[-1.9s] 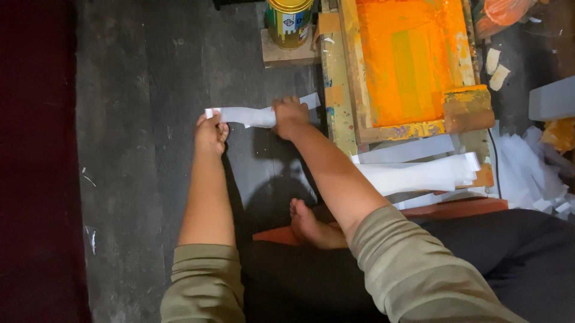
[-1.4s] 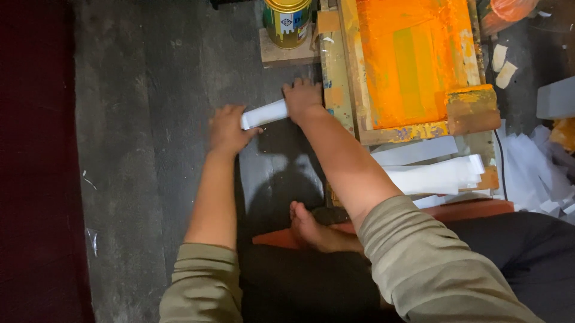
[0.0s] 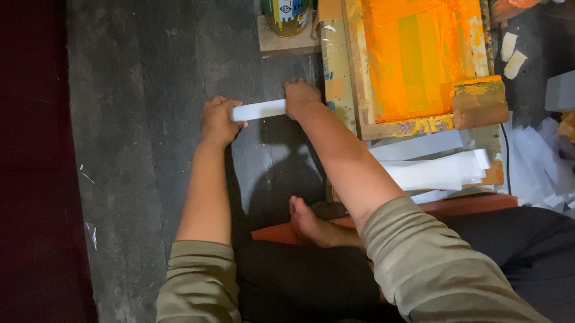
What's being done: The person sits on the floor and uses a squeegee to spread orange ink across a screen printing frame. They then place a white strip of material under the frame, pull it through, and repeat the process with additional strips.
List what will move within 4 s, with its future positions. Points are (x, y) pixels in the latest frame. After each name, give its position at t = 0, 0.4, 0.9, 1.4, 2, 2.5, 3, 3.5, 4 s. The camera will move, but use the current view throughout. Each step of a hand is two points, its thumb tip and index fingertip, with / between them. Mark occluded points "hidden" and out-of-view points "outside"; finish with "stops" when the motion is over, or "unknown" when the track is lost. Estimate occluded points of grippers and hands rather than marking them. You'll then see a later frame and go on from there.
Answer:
thick stack of white strips: (420, 173) (420, 173) (420, 173) (420, 173) (420, 173) (415, 176) (390, 170) (395, 171) (402, 172)
left hand: (242, 123)/(240, 107) (244, 122)/(243, 107) (231, 128)/(223, 109) (235, 125)/(215, 97) (310, 136)/(290, 107) (394, 213)/(388, 169) (380, 201)/(380, 161) (376, 194)/(378, 165) (373, 193)/(377, 168)
right hand: (292, 107)/(290, 91) (293, 105)/(290, 91) (293, 109)/(290, 91) (292, 108)/(290, 87) (361, 176)/(356, 154) (502, 172)/(516, 148) (436, 190)/(429, 157) (444, 185)/(438, 157) (453, 183)/(447, 161)

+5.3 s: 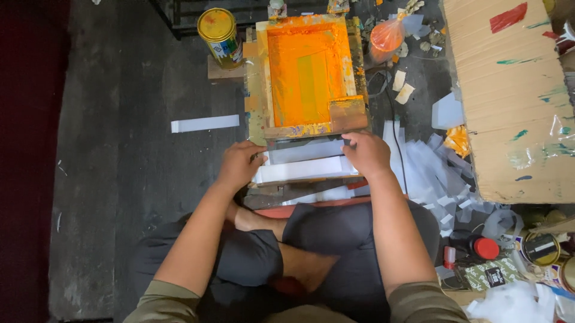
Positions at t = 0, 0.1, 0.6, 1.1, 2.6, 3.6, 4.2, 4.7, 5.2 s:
single translucent white strip: (305, 152) (306, 151) (306, 150) (306, 143) (315, 150) (296, 133) (285, 129) (244, 158) (249, 155)
left hand: (262, 156)/(267, 150) (262, 157)/(267, 149) (263, 157)/(266, 151) (267, 150)/(267, 148) (268, 157)/(259, 149) (248, 146)/(240, 135) (229, 143)/(240, 126) (277, 159)/(275, 145) (275, 151)/(271, 145)
right hand: (344, 149)/(342, 139) (344, 147)/(342, 138) (344, 148)/(341, 140) (347, 147)/(345, 144) (289, 155)/(281, 147) (340, 121)/(336, 121) (333, 126)/(331, 119) (289, 160)/(287, 151) (296, 155)/(292, 147)

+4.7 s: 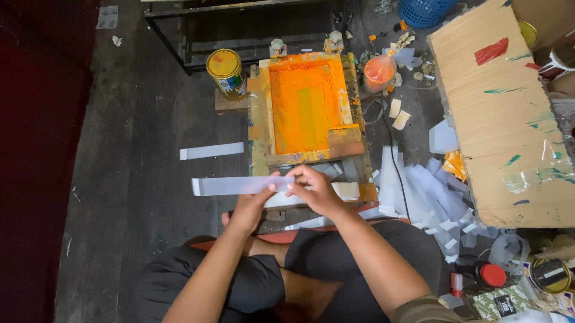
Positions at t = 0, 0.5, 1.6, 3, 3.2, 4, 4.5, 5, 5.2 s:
single translucent white strip: (245, 186) (249, 183) (287, 162) (312, 174) (316, 179) (305, 173) (276, 166) (269, 166) (256, 178)
left hand: (276, 186)/(275, 173) (274, 179)/(271, 173) (243, 171)/(243, 167) (271, 184)/(265, 179) (281, 191)/(274, 184) (263, 180)/(256, 175) (234, 171)/(227, 168) (231, 172)/(233, 156) (262, 182)/(264, 166)
right hand: (288, 187)/(286, 179) (293, 183)/(290, 175) (331, 158)/(328, 152) (294, 180)/(287, 167) (289, 186)/(281, 174) (301, 172)/(294, 162) (316, 162)/(312, 151) (317, 160)/(312, 152) (304, 170)/(298, 163)

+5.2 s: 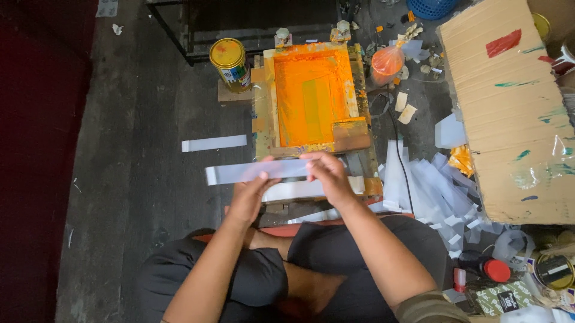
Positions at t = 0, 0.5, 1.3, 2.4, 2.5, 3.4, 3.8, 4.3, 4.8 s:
single translucent white strip: (260, 170) (246, 177) (278, 163) (304, 159) (305, 159) (301, 186) (297, 196) (313, 168) (317, 129)
orange-inked wooden screen printing frame: (312, 97) (312, 97) (312, 97) (312, 97) (312, 97) (312, 97) (314, 97) (318, 71) (316, 61)
wooden squeegee: (351, 134) (351, 134) (351, 134) (351, 134) (352, 133) (354, 130) (354, 129) (372, 80) (372, 60)
left hand: (267, 175)/(268, 159) (280, 175)/(276, 167) (244, 160)/(241, 152) (271, 176)/(267, 164) (278, 180)/(275, 167) (300, 209)/(302, 201) (295, 229)/(296, 213) (311, 190)/(312, 176) (314, 144)/(304, 134)
right hand: (309, 164)/(303, 156) (291, 179)/(286, 166) (320, 163)/(314, 149) (339, 146)/(344, 124) (341, 136)/(348, 115) (333, 158)/(330, 118) (337, 152)/(333, 131) (342, 108)/(350, 91) (343, 100)/(358, 76)

